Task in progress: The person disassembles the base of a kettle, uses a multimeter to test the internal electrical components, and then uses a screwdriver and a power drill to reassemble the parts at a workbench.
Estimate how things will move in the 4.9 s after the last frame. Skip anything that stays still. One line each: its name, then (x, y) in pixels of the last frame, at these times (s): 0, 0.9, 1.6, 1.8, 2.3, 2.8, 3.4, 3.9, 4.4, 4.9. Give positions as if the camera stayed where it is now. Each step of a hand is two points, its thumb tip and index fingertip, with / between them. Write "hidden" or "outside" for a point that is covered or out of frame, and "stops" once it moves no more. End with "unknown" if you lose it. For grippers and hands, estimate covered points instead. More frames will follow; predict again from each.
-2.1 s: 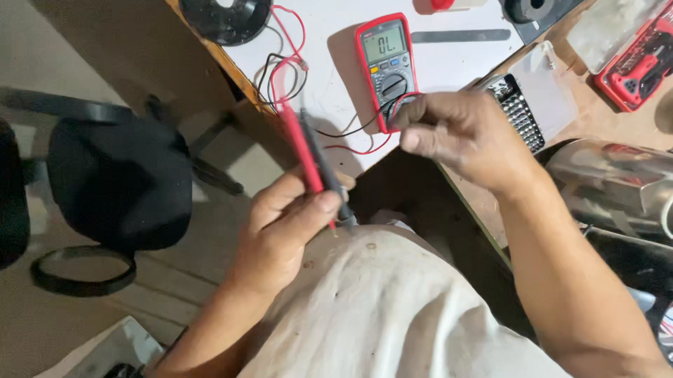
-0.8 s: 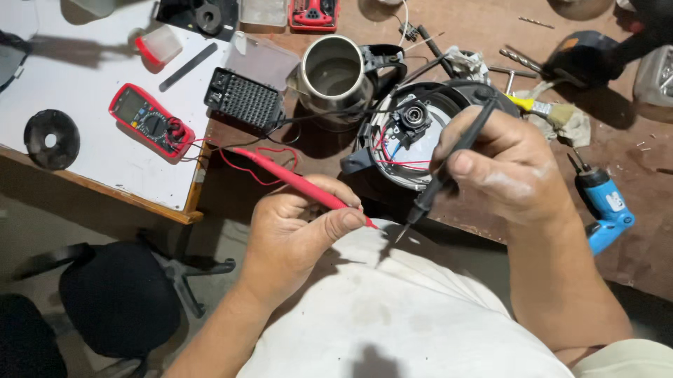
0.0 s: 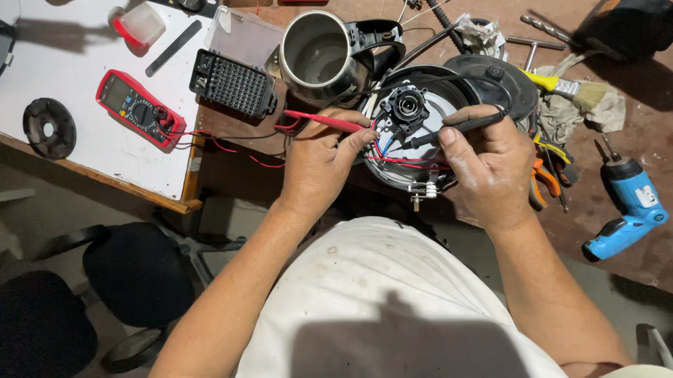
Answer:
red multimeter probe: (334, 123) (332, 121) (337, 124) (362, 121) (371, 109) (368, 111) (304, 107) (71, 218) (83, 112) (88, 72)
black multimeter probe: (452, 130) (446, 131) (446, 133) (460, 132) (456, 125) (465, 120) (457, 104) (181, 204) outside outside
left hand: (374, 137)/(370, 129) (372, 136)/(368, 129) (375, 141)/(372, 138) (385, 142)/(383, 138) (391, 134)/(379, 126) (390, 137)/(379, 129) (331, 118)/(342, 116) (91, 223)/(123, 204) outside (94, 90)/(100, 93)
right hand: (445, 132)/(451, 123) (435, 134)/(440, 127) (435, 137)/(442, 130) (449, 138)/(454, 136) (457, 128)/(463, 124) (460, 124)/(466, 122) (444, 104)/(444, 113) (206, 234)/(196, 195) (172, 167)/(183, 150) (148, 119)/(151, 109)

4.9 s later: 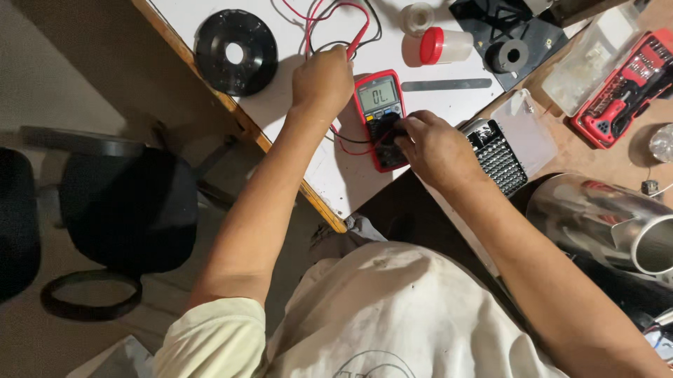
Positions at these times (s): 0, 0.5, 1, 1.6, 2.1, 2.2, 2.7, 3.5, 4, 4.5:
red multimeter probe: (355, 44) (349, 63) (326, 83) stops
black multimeter probe: (349, 67) (334, 95) (325, 111) stops
left hand: (348, 67)/(344, 69) (347, 86)/(335, 67) (370, 157)/(361, 149) (361, 156)/(356, 160) (364, 152)/(363, 158) (364, 152)/(363, 157) (361, 151)/(362, 157) (360, 152)/(360, 156) (364, 162)/(360, 158) (357, 163)/(360, 162)
right hand: (401, 147)/(400, 133) (395, 160)/(398, 149) (393, 148)/(395, 134) (391, 138)/(394, 136) (385, 137)/(397, 134) (385, 136)/(398, 134) (384, 134)/(399, 134) (384, 132)/(399, 131) (388, 139)/(405, 133) (398, 139)/(401, 140)

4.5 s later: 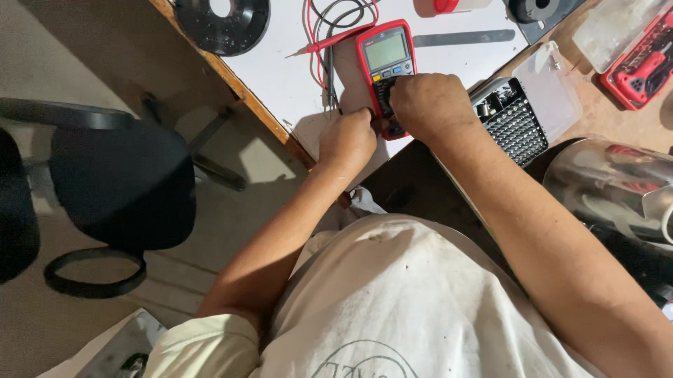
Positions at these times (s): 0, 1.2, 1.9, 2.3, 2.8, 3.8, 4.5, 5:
black kettle with open base: (641, 278) outside outside outside outside outside outside outside
left hand: (366, 135)/(368, 134) (665, 345)/(658, 322) outside outside outside (627, 318)/(627, 299) outside outside
right hand: (410, 107)/(414, 108) outside outside outside outside outside outside outside

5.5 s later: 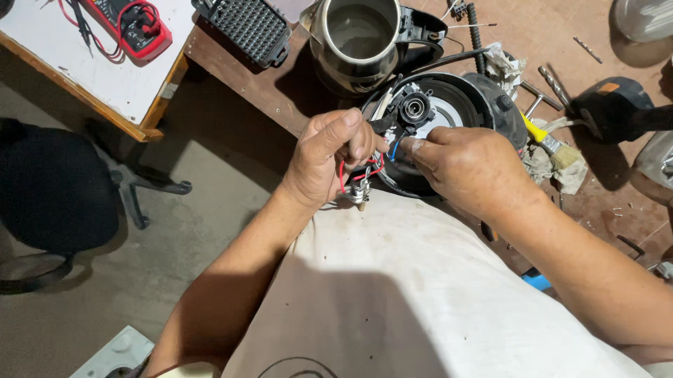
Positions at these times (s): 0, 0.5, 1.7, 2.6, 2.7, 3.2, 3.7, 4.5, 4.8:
black kettle with open base: (431, 134) (431, 134) (432, 144) (439, 142) (430, 145) (430, 148) (436, 148) (442, 155) (441, 151)
black kettle connector with wires: (414, 109) (423, 115) (437, 186) (406, 200) (404, 202) (439, 164) stops
small metal thermostat switch: (359, 192) (355, 194) hidden hidden hidden (396, 207) stops
orange-handled pliers: (518, 210) (518, 210) (518, 210) (494, 207) (493, 209) (537, 237) (476, 147) (421, 118) (469, 107)
left hand: (357, 119)/(357, 163) (367, 119)/(376, 154) (427, 214)/(440, 160) (415, 178)/(403, 188) (412, 174)/(399, 167) (375, 155)/(387, 141) (381, 151)/(371, 142) (384, 151)/(385, 130) (385, 148)/(386, 136)
right hand: (420, 160)/(421, 161) (417, 149)/(439, 97) (577, 147)/(583, 129) (483, 239)/(507, 234) (483, 237)/(502, 235) (558, 280)/(537, 264) (489, 185)/(504, 179) (463, 119)/(449, 123) (534, 112)/(474, 114)

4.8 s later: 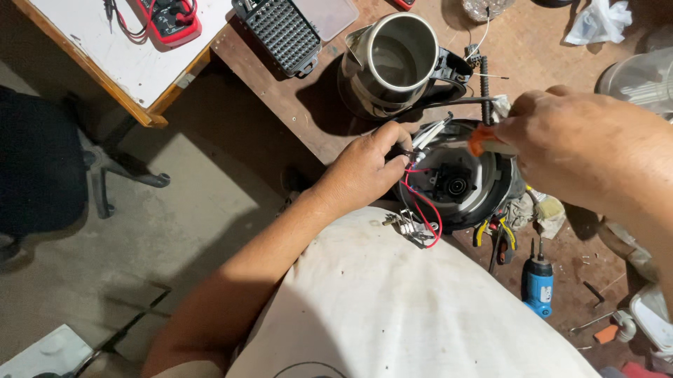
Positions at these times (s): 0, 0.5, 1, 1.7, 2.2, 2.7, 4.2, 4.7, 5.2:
black kettle with open base: (454, 176) (457, 170) (472, 180) (474, 166) (453, 161) (458, 179) (468, 172) (458, 173) (474, 167)
black kettle connector with wires: (454, 185) (454, 185) (454, 185) (454, 185) (454, 185) (456, 188) (445, 171) (456, 179) (405, 205)
small metal thermostat switch: (412, 227) (412, 227) (412, 227) (432, 210) (421, 211) hidden hidden (441, 215) (429, 223)
orange-handled pliers: (482, 141) (507, 186) (544, 249) (522, 252) stops
left hand: (404, 167)/(406, 156) (455, 179)/(457, 172) (433, 174)/(447, 171) (422, 227)/(417, 218) (400, 186)/(413, 159) (405, 199)/(416, 181) (434, 156)/(425, 154) (430, 165)/(426, 165) (381, 175)/(419, 194)
right hand: (541, 153)/(485, 148) (528, 225)/(504, 198) (521, 256)/(524, 263) (435, 237)/(433, 220) (436, 220)/(440, 217) (431, 214)/(435, 202) (433, 189)/(441, 191) (504, 192)/(503, 188) (455, 215)/(445, 218)

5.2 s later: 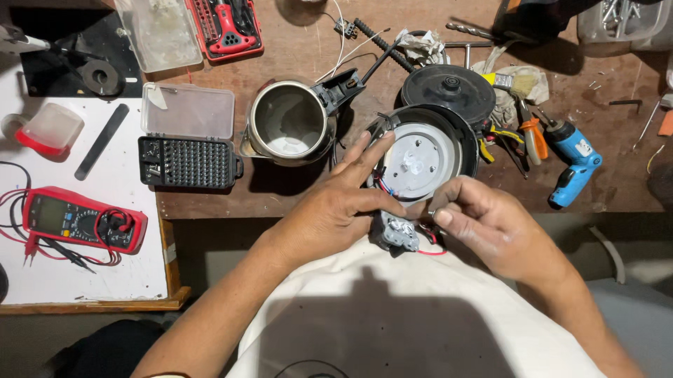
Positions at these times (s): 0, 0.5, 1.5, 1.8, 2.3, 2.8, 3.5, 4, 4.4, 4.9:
black kettle with open base: (423, 160) (414, 155) (415, 155) (415, 157) (428, 160) (436, 166) (437, 162) (445, 162) (441, 165) (449, 165)
black kettle connector with wires: (397, 231) (397, 229) (397, 228) (395, 228) (388, 224) (385, 226) (386, 219) (395, 212) (398, 209) (411, 211)
round black kettle lid: (448, 96) (448, 96) (448, 96) (448, 96) (448, 96) (448, 96) (448, 96) (445, 99) (434, 90) (454, 82)
left hand: (360, 221)/(400, 218) (356, 217)/(395, 221) (359, 216)/(395, 218) (356, 217)/(393, 217) (353, 215)/(391, 212) (361, 215)/(392, 215) (373, 214)/(390, 213) (392, 211)/(396, 207) (390, 220)/(401, 201) (405, 212)/(408, 205)
right hand: (442, 215)/(437, 218) (403, 185)/(428, 185) (401, 188)/(421, 185) (413, 190)/(412, 168) (526, 179)/(522, 172) (499, 164)/(504, 165) (508, 156)/(508, 153) (501, 103)/(497, 99) (483, 89)/(474, 75) (507, 48)/(491, 31)

